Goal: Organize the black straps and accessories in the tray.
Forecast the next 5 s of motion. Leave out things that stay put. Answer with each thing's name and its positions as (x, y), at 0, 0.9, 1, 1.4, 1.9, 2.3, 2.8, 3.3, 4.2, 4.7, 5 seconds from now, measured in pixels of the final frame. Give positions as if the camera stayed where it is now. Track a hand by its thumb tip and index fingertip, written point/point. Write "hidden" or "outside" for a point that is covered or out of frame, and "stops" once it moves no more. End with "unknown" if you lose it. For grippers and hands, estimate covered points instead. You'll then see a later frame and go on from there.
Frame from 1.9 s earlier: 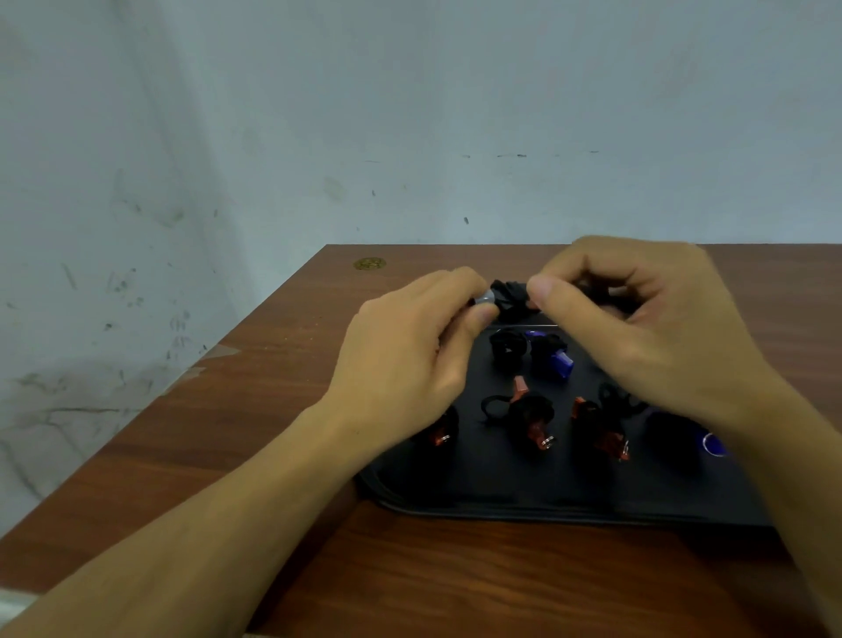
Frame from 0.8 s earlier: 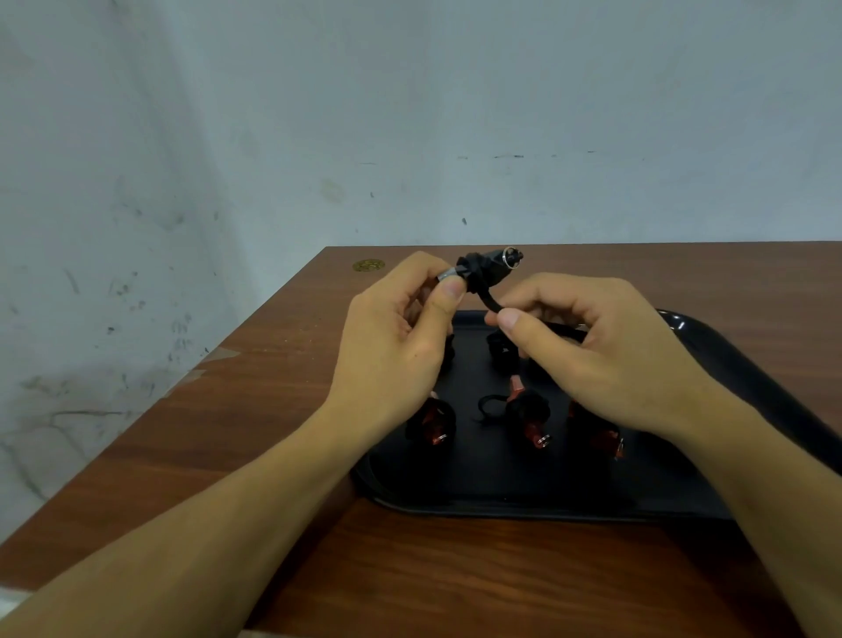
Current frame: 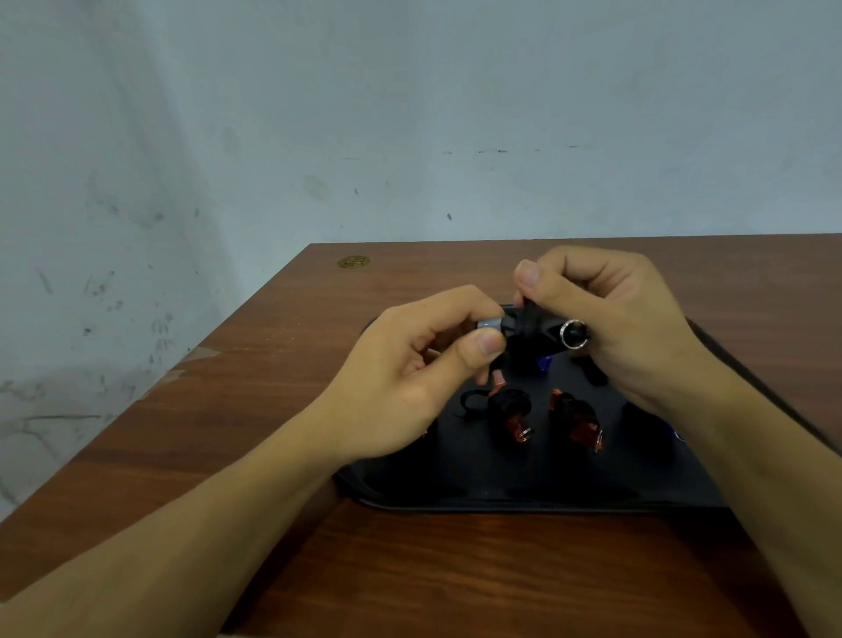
gray metal whistle with black strap: (531, 330) (478, 303) (491, 315) (525, 322) (476, 266) (462, 293) (466, 300) (459, 296) (434, 283) (416, 276) (420, 271)
left hand: (492, 328)/(495, 347) (451, 304)/(443, 321) (465, 312)/(457, 328) (484, 319)/(495, 333) (444, 276)/(457, 307) (445, 297)/(421, 331) (491, 315)/(481, 276) (491, 308)/(474, 277) (468, 283)/(463, 268) (423, 267)/(452, 275) (404, 271)/(430, 296)
right hand: (515, 269)/(527, 311) (518, 279)/(515, 317) (530, 264)/(529, 306) (530, 263)/(550, 332) (494, 309)/(481, 335) (504, 317)/(491, 337) (498, 313)/(495, 345) (498, 279)/(511, 322) (492, 294)/(468, 261) (424, 354)/(441, 260) (429, 335)/(432, 257)

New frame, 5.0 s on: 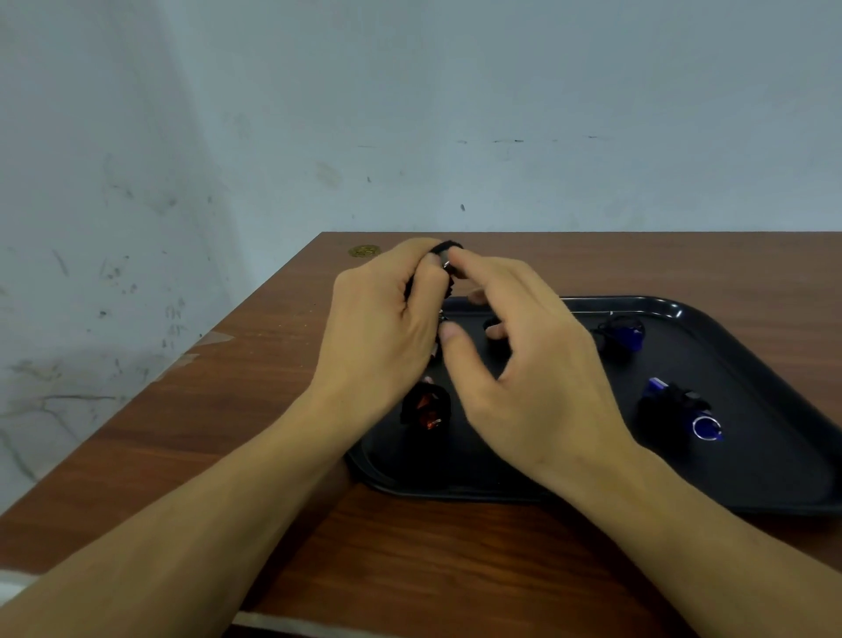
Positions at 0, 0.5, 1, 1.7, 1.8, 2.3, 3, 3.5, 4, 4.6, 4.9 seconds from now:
gray metal whistle with black strap: (438, 259) (476, 282) (474, 291) (493, 290) (476, 285) (498, 294) (492, 303) (499, 314) (499, 305) (498, 295) (481, 280)
left hand: (422, 258)/(447, 285) (456, 270)/(484, 253) (450, 272)/(478, 273) (478, 283)/(509, 278) (485, 285)/(511, 268) (489, 293)/(526, 260) (490, 299)/(511, 245) (509, 315)/(518, 273) (501, 307)/(514, 270) (497, 298)/(512, 261) (479, 261)/(480, 249)
right hand: (447, 323)/(451, 245) (490, 268)/(491, 263) (496, 271)/(495, 261) (512, 278)/(494, 257) (515, 273)/(499, 252) (521, 282)/(517, 256) (526, 271)/(508, 252) (530, 276)/(525, 260) (532, 257)/(514, 290) (522, 272)/(515, 285) (496, 296)/(485, 252)

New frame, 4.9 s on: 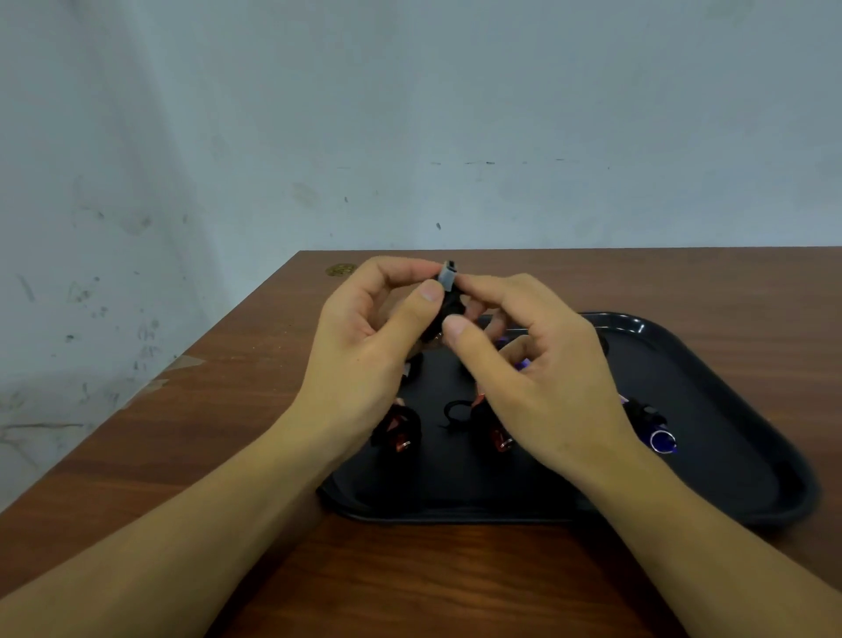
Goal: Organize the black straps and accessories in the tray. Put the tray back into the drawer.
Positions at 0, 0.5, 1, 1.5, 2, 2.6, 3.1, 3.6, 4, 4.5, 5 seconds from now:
gray metal whistle with black strap: (445, 304) (445, 322) (432, 332) (430, 322) (425, 317) (655, 277) (687, 382) (673, 383) (673, 383) (687, 397) outside
black plastic tray: (539, 414) (539, 414) (539, 414) (539, 414) (539, 414) (539, 414) (539, 414) (539, 414) (536, 409) (536, 426) outside
left hand: (441, 287)/(443, 274) (425, 306)/(473, 285) (422, 316)/(463, 303) (419, 306)/(455, 284) (417, 306)/(446, 278) (504, 275)/(528, 262) (385, 331)/(392, 339) (357, 355)/(338, 350) (352, 366)/(354, 350) (326, 369)/(338, 354) (177, 555)/(216, 532)
right hand: (458, 320)/(448, 277) (447, 329)/(461, 304) (434, 339)/(431, 301) (435, 324)/(441, 300) (432, 319)/(447, 307) (637, 307)/(653, 260) (658, 391)/(662, 370) (706, 360)/(696, 365) (686, 366)/(691, 361) (712, 378)/(714, 373) outside

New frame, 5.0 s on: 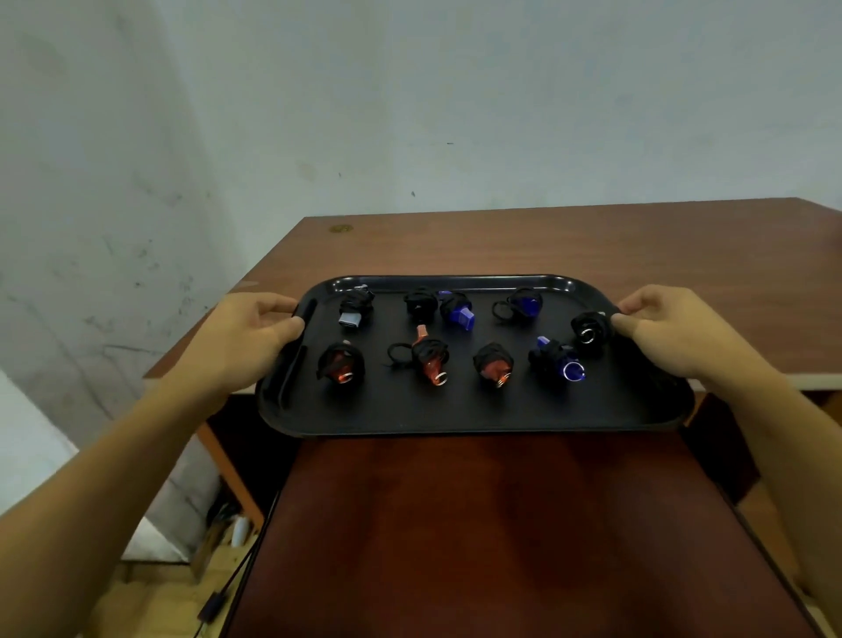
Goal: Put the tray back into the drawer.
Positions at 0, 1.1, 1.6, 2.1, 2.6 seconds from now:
gray metal whistle with black strap: (591, 330) (612, 495) (614, 523) hidden hidden
black plastic tray: (467, 353) (493, 511) (494, 533) (477, 493) (462, 421)
wooden sliding desk drawer: (500, 539) (500, 539) (506, 532) (489, 499) (469, 450)
left hand: (297, 320)/(311, 312) (343, 468)/(335, 440) outside/(484, 562) (448, 616)/(472, 478) (442, 477)/(433, 363)
right hand: (609, 316)/(612, 318) (631, 472)/(640, 455) outside/(457, 564) (489, 632)/(465, 457) (477, 481)/(474, 366)

